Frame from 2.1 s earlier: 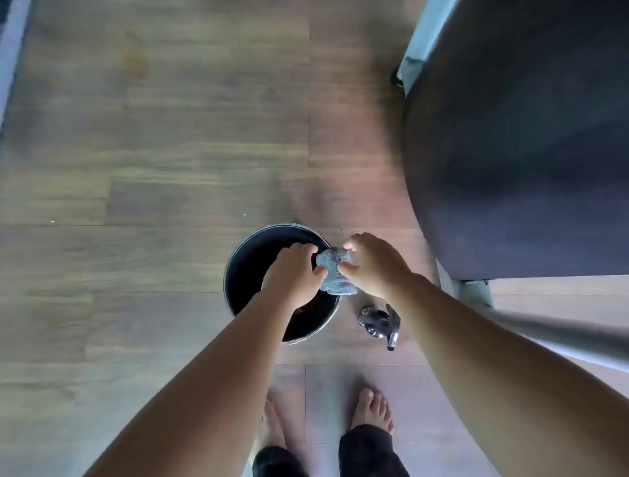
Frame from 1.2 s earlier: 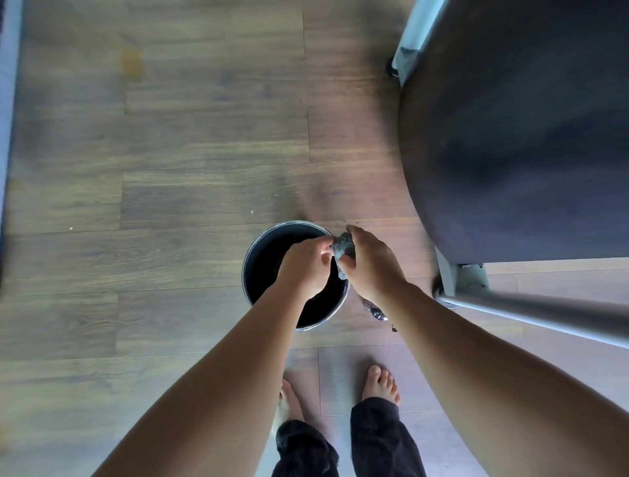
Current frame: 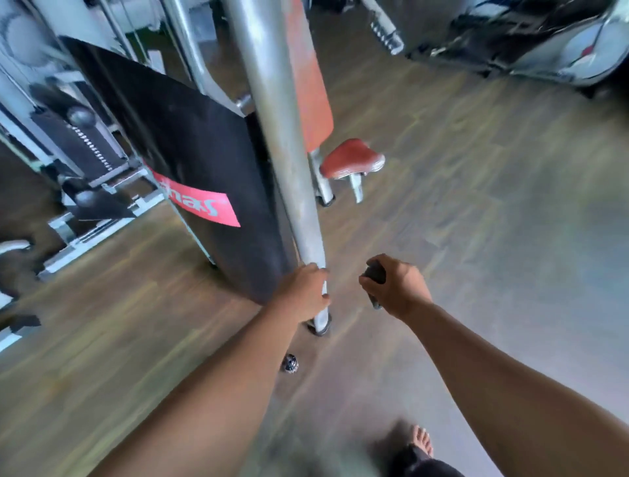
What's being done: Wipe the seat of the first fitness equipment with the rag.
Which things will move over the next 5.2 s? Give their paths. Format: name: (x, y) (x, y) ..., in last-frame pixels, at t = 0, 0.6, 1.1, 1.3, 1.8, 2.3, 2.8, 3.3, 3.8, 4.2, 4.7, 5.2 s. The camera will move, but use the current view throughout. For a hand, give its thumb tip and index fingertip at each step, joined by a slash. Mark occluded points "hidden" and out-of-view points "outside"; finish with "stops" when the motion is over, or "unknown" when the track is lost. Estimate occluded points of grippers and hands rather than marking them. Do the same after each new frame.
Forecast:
grey rag: (374, 278) (541, 203) (497, 132) (470, 117) (416, 90) (384, 104) (368, 145) (364, 151) (360, 156) (339, 153) (341, 152) (347, 151)
left hand: (328, 293)/(328, 278) (486, 212)/(479, 204) (470, 144)/(463, 140) (466, 119)/(460, 122) (417, 95)/(413, 93) (381, 101)/(381, 101) (360, 141)/(356, 141) (354, 152)/(345, 152) (341, 159)/(327, 160) stops
right hand: (363, 280)/(368, 267) (531, 201)/(532, 194) (487, 127)/(495, 127) (467, 106)/(477, 112) (420, 85)/(422, 83) (386, 103)/(385, 101) (365, 140)/(368, 139) (363, 147)/(357, 148) (360, 155)/(351, 153) (339, 153)/(331, 147) (341, 151)/(333, 147) (347, 150)/(340, 144)

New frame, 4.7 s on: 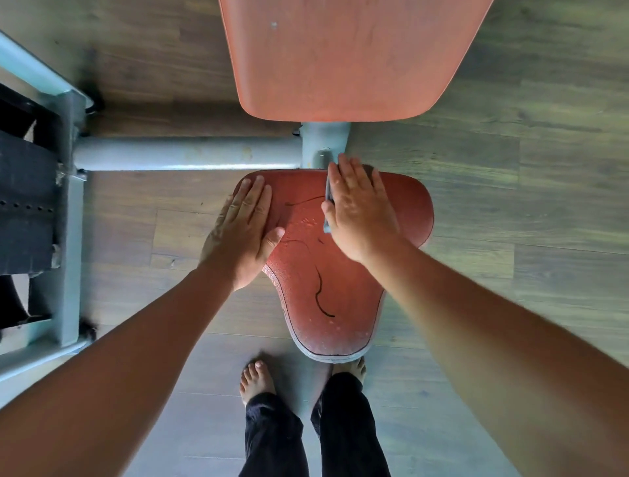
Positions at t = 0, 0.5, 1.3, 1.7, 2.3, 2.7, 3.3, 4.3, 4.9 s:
grey rag: (331, 199) (343, 216) (386, 193) (349, 247) (310, 187) (290, 192) (262, 202) (252, 240) (261, 231)
left hand: (279, 225)/(263, 186) (279, 224)/(263, 187) (277, 224)/(262, 186) (278, 225)/(264, 187) (258, 228)/(242, 187) (255, 229)/(240, 192) (249, 232)/(234, 195) (247, 254)/(220, 219) (268, 277)/(229, 236)
right hand: (328, 199)/(336, 161) (341, 215)/(358, 178) (383, 192)/(401, 159) (348, 250)/(354, 205) (310, 180)/(319, 147) (288, 190)/(295, 155) (254, 210)/(258, 173) (253, 250)/(229, 221) (261, 233)/(252, 195)

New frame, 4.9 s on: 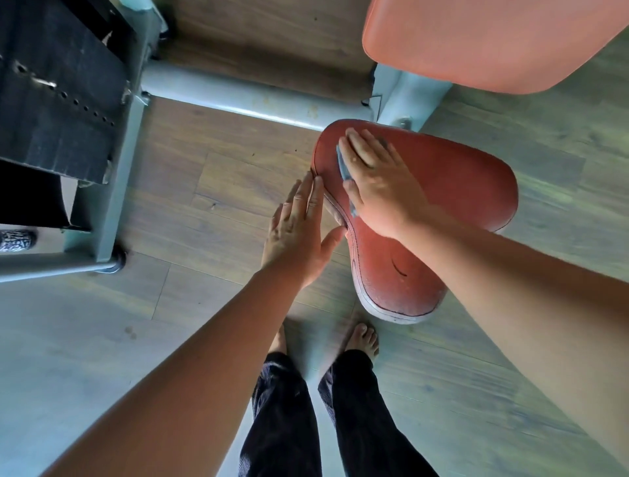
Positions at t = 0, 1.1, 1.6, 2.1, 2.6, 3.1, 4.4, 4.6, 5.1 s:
grey rag: (347, 177) (390, 266) (415, 256) (457, 212) (473, 183) (460, 160) (386, 177) (378, 237) (387, 204)
left hand: (343, 225)/(312, 175) (367, 236)/(359, 195) (398, 230)/(391, 188) (406, 225)/(400, 184) (406, 224)/(400, 184) (387, 210)/(380, 172) (347, 205)/(346, 166) (346, 205)/(345, 167) (351, 209)/(351, 167)
right hand: (348, 178)/(346, 137) (384, 282)/(391, 240) (419, 258)/(427, 220) (462, 211)/(472, 177) (476, 183)/(486, 159) (447, 164)/(470, 130) (374, 187)/(381, 150) (366, 264)/(363, 222) (388, 205)/(393, 166)

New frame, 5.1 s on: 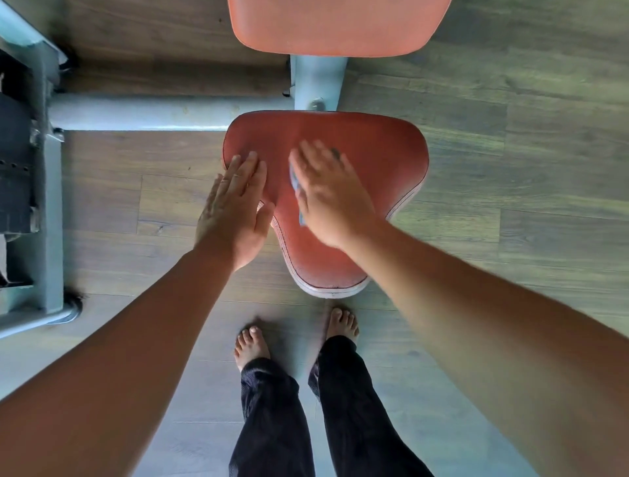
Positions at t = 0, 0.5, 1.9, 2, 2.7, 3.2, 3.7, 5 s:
grey rag: (301, 187) (341, 183) (355, 168) (357, 173) (388, 189) (391, 229) (378, 260) (393, 221)
left hand: (267, 199)/(258, 158) (278, 198)/(269, 159) (346, 195)/(338, 155) (347, 193)/(341, 153) (353, 204)/(344, 161) (356, 198)/(350, 162) stops
right hand: (300, 187)/(297, 149) (338, 190)/(348, 153) (346, 177)/(354, 160) (348, 177)/(356, 174) (396, 197)/(398, 164) (396, 237)/(421, 210) (378, 268)/(400, 240) (394, 228)/(419, 203)

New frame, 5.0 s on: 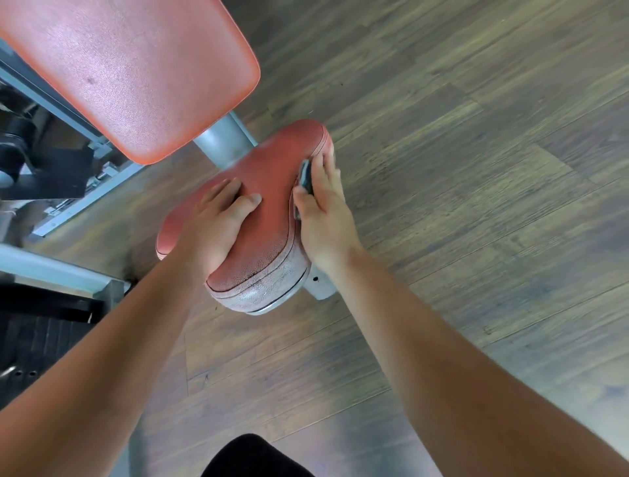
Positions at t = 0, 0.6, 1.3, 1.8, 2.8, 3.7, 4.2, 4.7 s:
grey rag: (304, 185) (298, 197) (295, 212) (296, 227) (165, 239) (181, 280) (194, 291) (185, 275)
left hand: (256, 191)/(242, 174) (255, 189)/(241, 173) (256, 191)/(241, 173) (256, 193)/(241, 177) (120, 208)/(153, 186) (174, 292)/(173, 275) (192, 300)/(175, 279) (181, 285)/(173, 266)
right hand: (300, 186)/(320, 153) (305, 200)/(311, 177) (296, 220)/(296, 196) (300, 228)/(302, 203) (109, 172)/(95, 167) (207, 257)/(196, 246) (199, 262)/(193, 247) (200, 264)/(189, 246)

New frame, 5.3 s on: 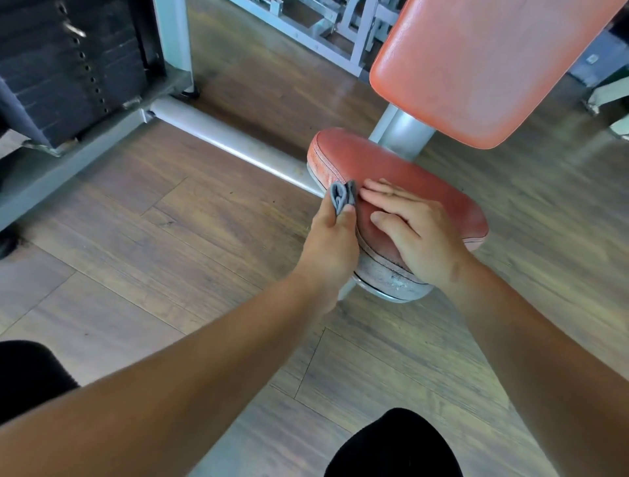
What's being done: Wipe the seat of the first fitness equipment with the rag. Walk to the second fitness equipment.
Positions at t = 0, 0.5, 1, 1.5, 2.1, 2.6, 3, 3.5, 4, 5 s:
grey rag: (342, 198) (347, 228) (345, 201) (350, 208) (353, 213) (333, 174) (349, 211) (337, 227) outside hidden
left hand: (346, 204)/(350, 177) (360, 232)/(354, 198) (351, 206)/(348, 180) (359, 214)/(348, 183) (359, 223)/(348, 188) (343, 182)/(324, 158) (355, 219)/(362, 185) (342, 213)/(353, 198) outside unknown
right hand: (377, 214)/(362, 190) (376, 213)/(360, 190) (374, 213)/(360, 189) (376, 213)/(361, 190) (383, 216)/(361, 190) (381, 217)/(360, 192) (380, 216)/(361, 191) (379, 220)/(364, 196) outside unknown

